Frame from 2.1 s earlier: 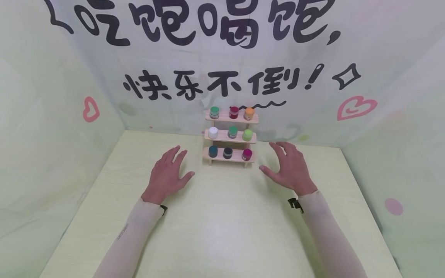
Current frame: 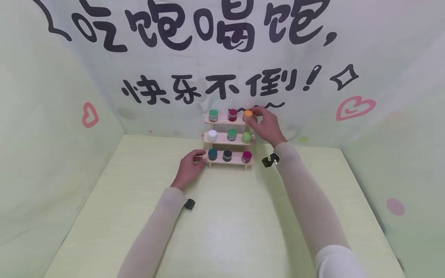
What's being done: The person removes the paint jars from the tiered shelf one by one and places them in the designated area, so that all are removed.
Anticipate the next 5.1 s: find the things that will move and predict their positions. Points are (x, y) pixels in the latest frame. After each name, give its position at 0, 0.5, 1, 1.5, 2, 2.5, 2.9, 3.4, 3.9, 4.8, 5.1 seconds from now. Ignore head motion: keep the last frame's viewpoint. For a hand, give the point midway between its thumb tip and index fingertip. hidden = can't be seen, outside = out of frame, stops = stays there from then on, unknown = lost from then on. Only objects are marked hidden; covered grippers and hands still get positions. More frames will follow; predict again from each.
orange paint jar: (248, 116) (249, 116) (253, 118) (259, 122) (267, 130) (273, 140) (275, 150) (273, 161) (270, 167) stops
right hand: (249, 114) (249, 114) (253, 116) (260, 120) (268, 128) (274, 138) (276, 149) (274, 161) (271, 167) (273, 165) (272, 160)

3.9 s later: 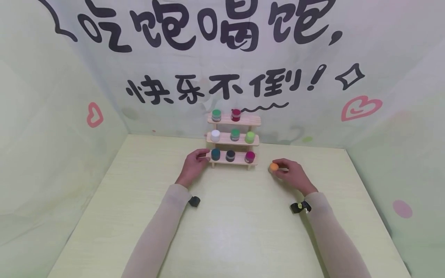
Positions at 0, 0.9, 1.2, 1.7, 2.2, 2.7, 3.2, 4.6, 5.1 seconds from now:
dark red paint jar: (236, 115) (236, 115) (236, 115) (236, 115) (236, 115) (236, 115) (236, 115) (241, 116) (245, 120)
right hand: (274, 168) (277, 165) (276, 161) (272, 151) (265, 139) (256, 128) (246, 118) (239, 114) (244, 118)

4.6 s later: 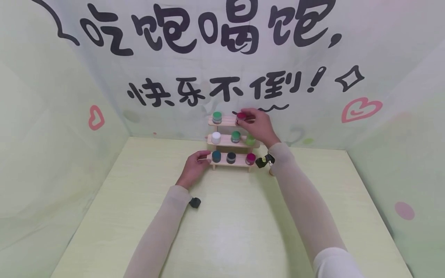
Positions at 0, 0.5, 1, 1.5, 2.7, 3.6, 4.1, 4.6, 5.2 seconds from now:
dark red paint jar: (241, 118) (246, 122) (253, 131) (260, 140) (281, 159) (289, 170) stops
right hand: (240, 116) (245, 120) (253, 129) (260, 138) (281, 158) (290, 170) (290, 171) (294, 166) (291, 154)

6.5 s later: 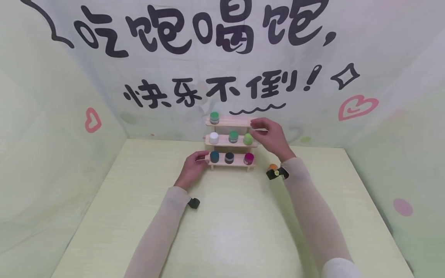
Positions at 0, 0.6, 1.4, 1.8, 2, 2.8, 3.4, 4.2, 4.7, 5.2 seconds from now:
green paint jar: (214, 118) (214, 118) (214, 118) (217, 118) (219, 119) (231, 130) (243, 140) (260, 146) (274, 155) (287, 161)
right hand: (252, 127) (229, 118) (213, 115) (216, 116) (218, 116) (229, 129) (242, 137) (260, 144) (274, 153) (289, 159)

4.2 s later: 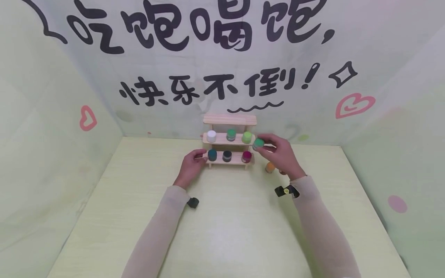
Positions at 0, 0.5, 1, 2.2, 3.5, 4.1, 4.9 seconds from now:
green paint jar: (258, 144) (272, 153) (285, 159) (299, 170) stops
right hand: (258, 143) (272, 151) (287, 157) (301, 169) (294, 153) (275, 143) (252, 135)

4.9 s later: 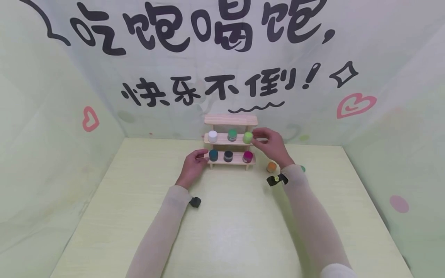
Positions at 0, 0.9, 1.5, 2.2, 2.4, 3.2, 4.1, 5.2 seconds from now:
lime green paint jar: (248, 137) (249, 138) (255, 142) (266, 152) (268, 158) (273, 174) (275, 180) (274, 181)
right hand: (253, 136) (250, 136) (256, 140) (267, 150) (270, 156) (275, 173) (277, 180) (270, 164)

